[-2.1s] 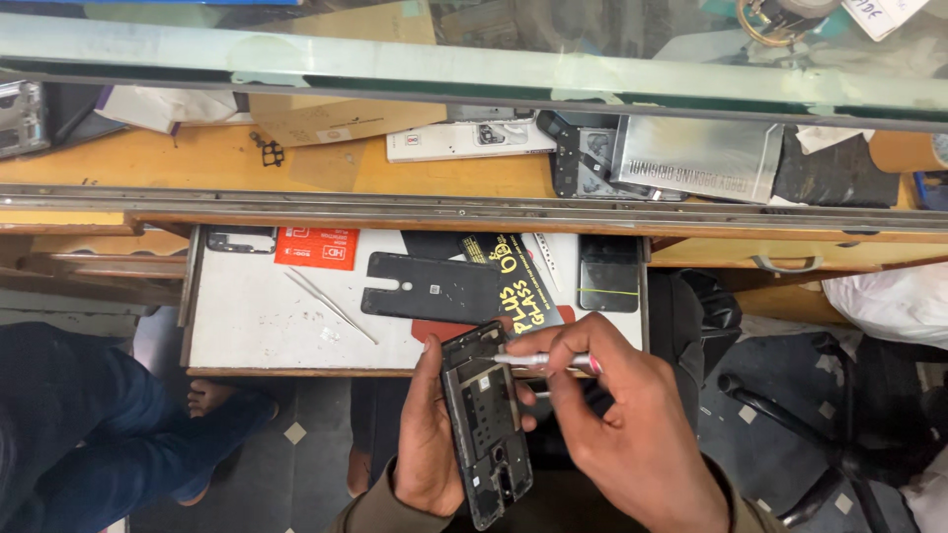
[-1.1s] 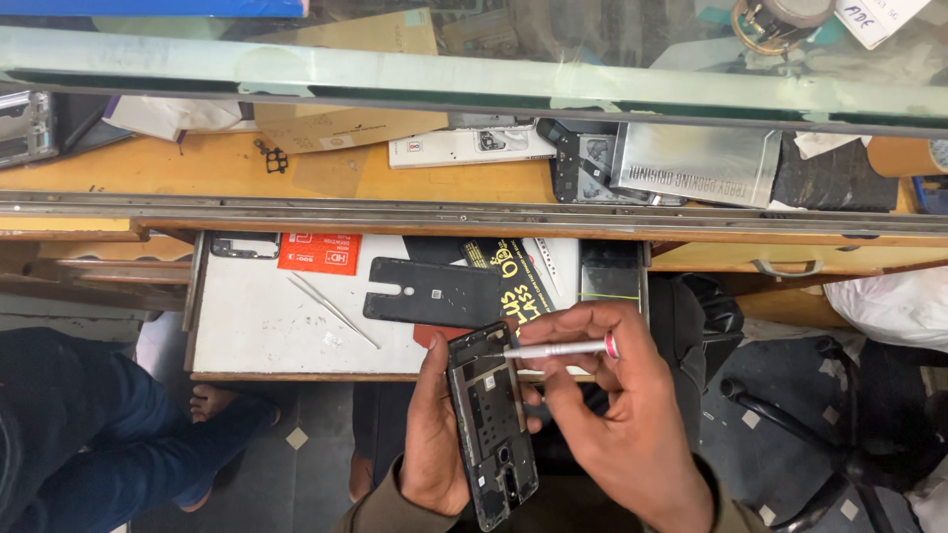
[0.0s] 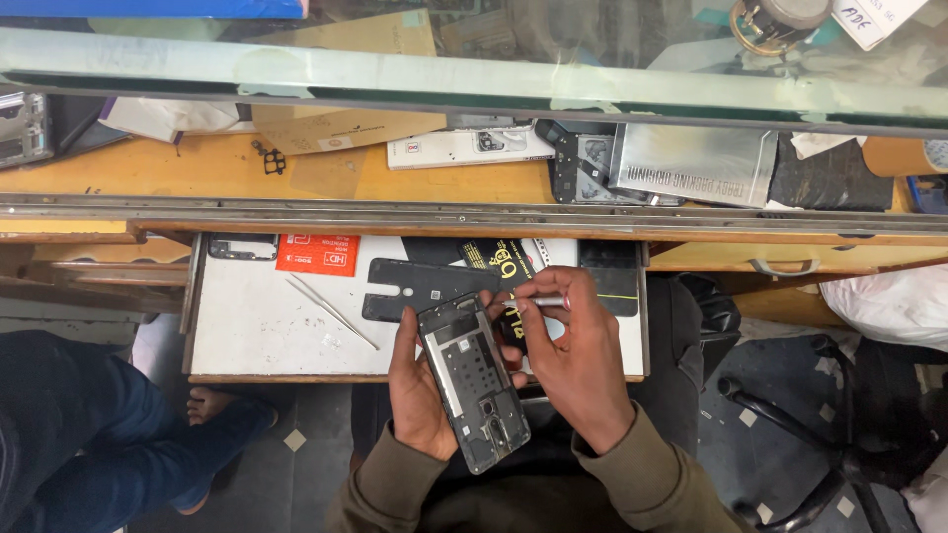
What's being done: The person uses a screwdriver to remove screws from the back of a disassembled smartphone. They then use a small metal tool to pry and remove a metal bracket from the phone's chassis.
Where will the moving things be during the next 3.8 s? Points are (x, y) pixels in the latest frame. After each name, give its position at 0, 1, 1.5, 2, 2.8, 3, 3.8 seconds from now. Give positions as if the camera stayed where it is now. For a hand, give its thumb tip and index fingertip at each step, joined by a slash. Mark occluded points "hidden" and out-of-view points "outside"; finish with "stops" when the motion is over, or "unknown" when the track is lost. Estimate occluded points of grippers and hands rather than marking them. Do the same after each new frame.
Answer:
black smartphone with back cover removed: (474, 382) (478, 391) (484, 412) (485, 415) stops
silver screwdriver with pink cap: (536, 302) (564, 316) (569, 329) (579, 319) (578, 324) (588, 320) (591, 319)
left hand: (403, 309)/(491, 295) (414, 316)/(500, 295) (411, 338)/(500, 307) (411, 333)/(510, 310) stops
right hand: (525, 303)/(536, 281) (541, 314)/(564, 298) (553, 326)/(578, 324) (571, 327)/(591, 311) (576, 343)/(592, 303) (577, 335)/(598, 303) (574, 325)/(604, 295)

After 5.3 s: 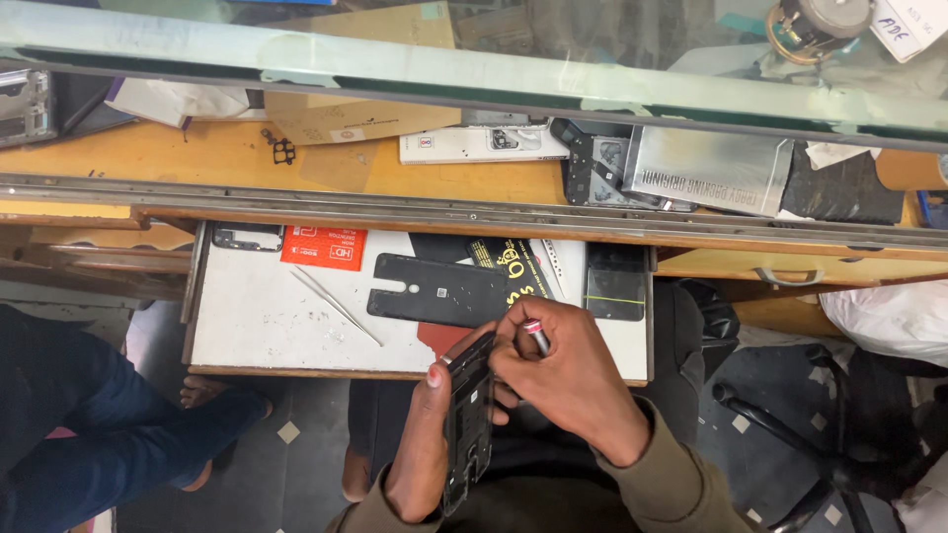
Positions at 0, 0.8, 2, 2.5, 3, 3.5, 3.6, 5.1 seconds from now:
black smartphone with back cover removed: (468, 422) (462, 400) (447, 404) (449, 404) (492, 428) (498, 429) (499, 429) (512, 407)
silver screwdriver with pink cap: (539, 339) (517, 315) (519, 303) (561, 312) (625, 363) (613, 377) (612, 375) (624, 310)
left hand: (430, 361)/(498, 333) (409, 328)/(483, 314) (391, 326)/(463, 314) (389, 320)/(469, 311) (420, 333)/(532, 329) (435, 338)/(541, 338) (436, 341)/(539, 335) (462, 303)/(554, 304)
right hand: (498, 351)/(504, 356) (483, 321)/(487, 324) (494, 309)/(501, 306) (538, 278)/(539, 273) (605, 355)/(661, 346) (588, 362)/(641, 375) (589, 361)/(641, 374) (601, 313)/(635, 285)

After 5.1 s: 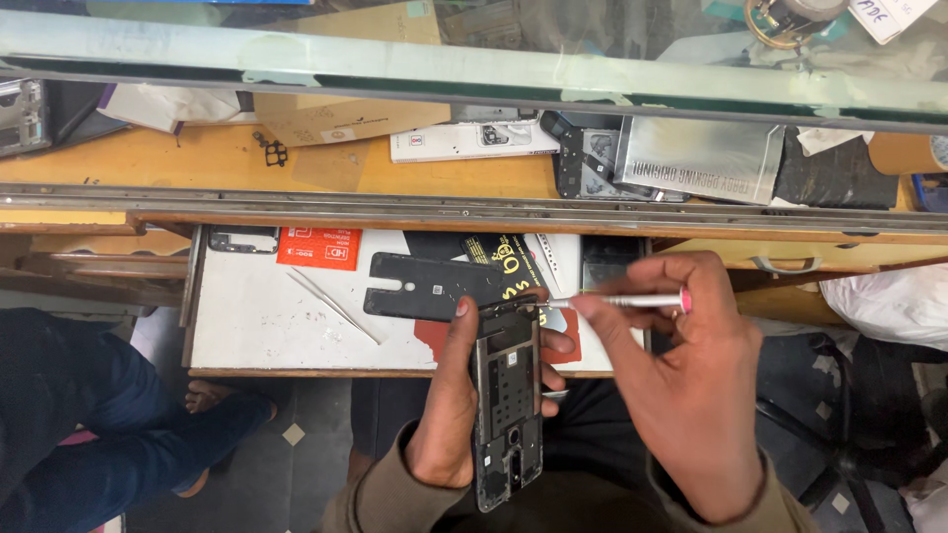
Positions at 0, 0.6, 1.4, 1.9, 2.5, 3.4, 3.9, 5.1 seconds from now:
black smartphone with back cover removed: (508, 403) (506, 407) (507, 416) (479, 415) (469, 373) (456, 401) (479, 410) (477, 407)
silver screwdriver with pink cap: (615, 302) (612, 306) (617, 317) (605, 295) (523, 287) (545, 313) (542, 335) (566, 525)
left hand: (455, 301)/(548, 299) (451, 306)/(542, 306) (450, 314)/(543, 322) (400, 323)/(494, 296) (398, 297)/(486, 288) (387, 320)/(481, 306) (414, 322)/(514, 331) (415, 311)/(509, 310)
right hand: (592, 306)/(625, 277) (594, 315)/(632, 277) (602, 315)/(635, 279) (596, 283)/(624, 254) (513, 281)/(528, 259) (543, 305)/(561, 292) (529, 334)/(542, 316) outside

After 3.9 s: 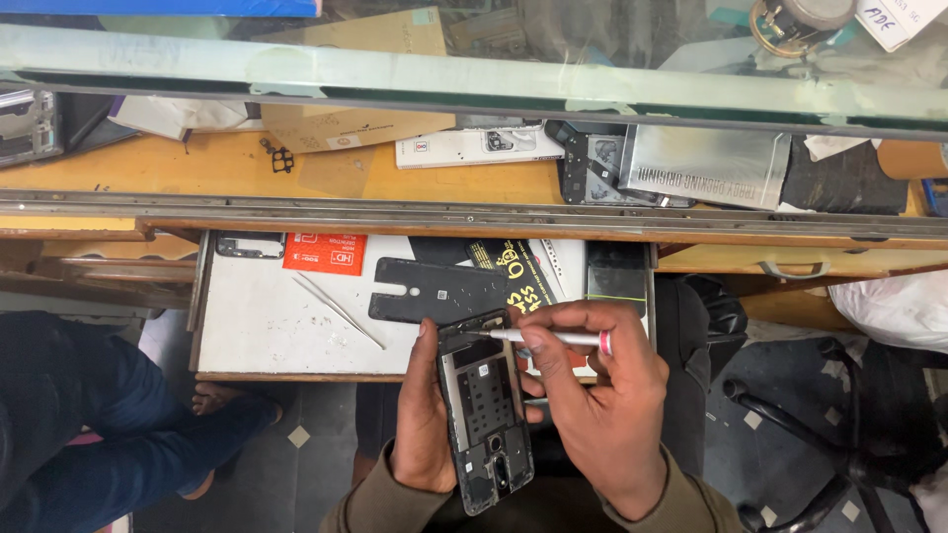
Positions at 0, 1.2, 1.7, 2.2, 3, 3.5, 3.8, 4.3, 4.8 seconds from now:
black smartphone with back cover removed: (484, 412) (482, 408) (482, 411) (487, 414) (565, 392) (645, 432) (624, 405) (522, 436) (509, 439)
silver screwdriver with pink cap: (548, 338) (571, 528) hidden hidden hidden hidden hidden (622, 488) (634, 423)
left hand: (420, 324)/(519, 333) (421, 312)/(515, 312) (426, 311)/(520, 318) (429, 315)/(525, 322) (510, 317)/(592, 327) (576, 338)/(667, 347) (564, 332)/(652, 340) (461, 351)/(552, 355) (455, 354)/(548, 357)
right hand: (534, 336)/(548, 318) outside (648, 433)/(617, 430) (653, 422)/(608, 412) (638, 392)/(585, 372) (650, 396)/(594, 367) (675, 419)/(624, 386) (591, 477)/(584, 482) (617, 413)/(648, 411)

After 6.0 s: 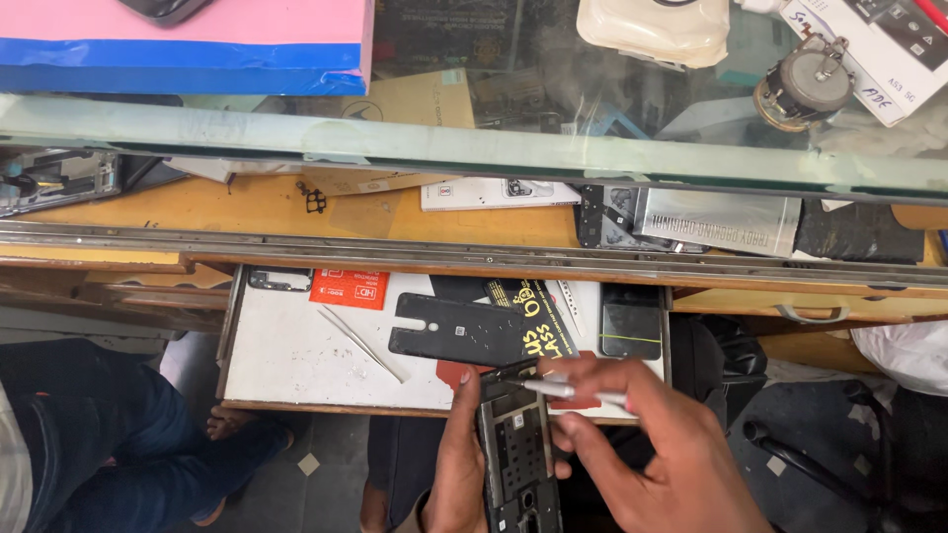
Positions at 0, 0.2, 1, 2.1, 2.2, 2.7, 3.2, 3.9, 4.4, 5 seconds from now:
silver screwdriver with pink cap: (575, 392) (582, 375) (579, 373) (585, 380) (583, 378) (585, 379) (593, 380) (586, 382) (579, 390) (572, 399)
right hand: (570, 412)/(589, 390) (577, 386)/(589, 371) (573, 390)/(587, 345) (577, 385)/(600, 354) (571, 383)/(595, 353) (575, 383)/(599, 353) (581, 384)/(605, 356) (574, 384)/(597, 356) (571, 390)/(592, 362) (557, 395)/(580, 372)

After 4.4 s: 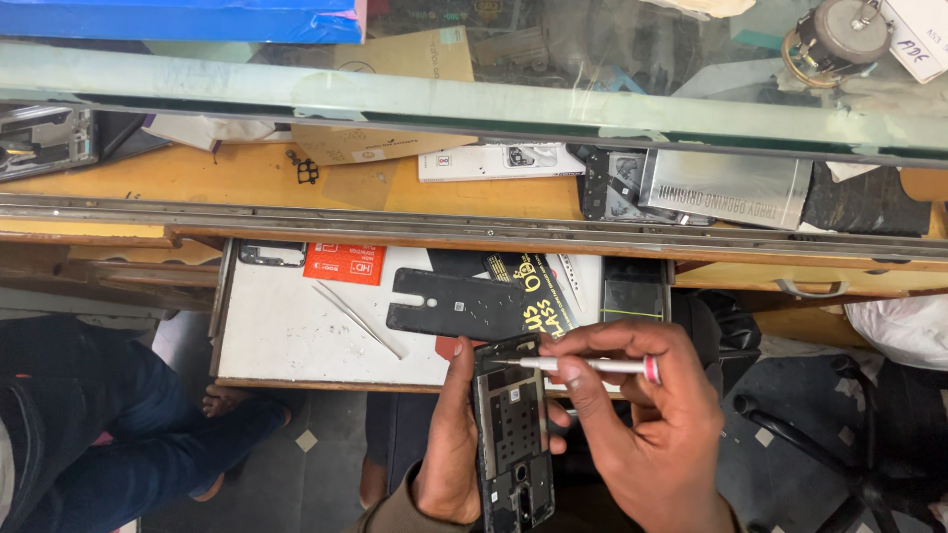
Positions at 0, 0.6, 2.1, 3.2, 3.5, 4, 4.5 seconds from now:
silver screwdriver with pink cap: (582, 366) (575, 375) (565, 345) (556, 352) (572, 336) (572, 339) (590, 338)
left hand: (454, 342)/(546, 349) (452, 347)/(548, 350) (473, 335)/(552, 354) (468, 338)/(551, 355) (470, 332)/(556, 350) (470, 333)/(557, 352) (478, 336)/(557, 352)
right hand: (574, 366)/(596, 337) (559, 371)/(584, 347) (544, 355)/(565, 344) (545, 372)/(555, 346) (551, 345)/(564, 323) (565, 355)/(575, 325) (572, 340)/(599, 305)

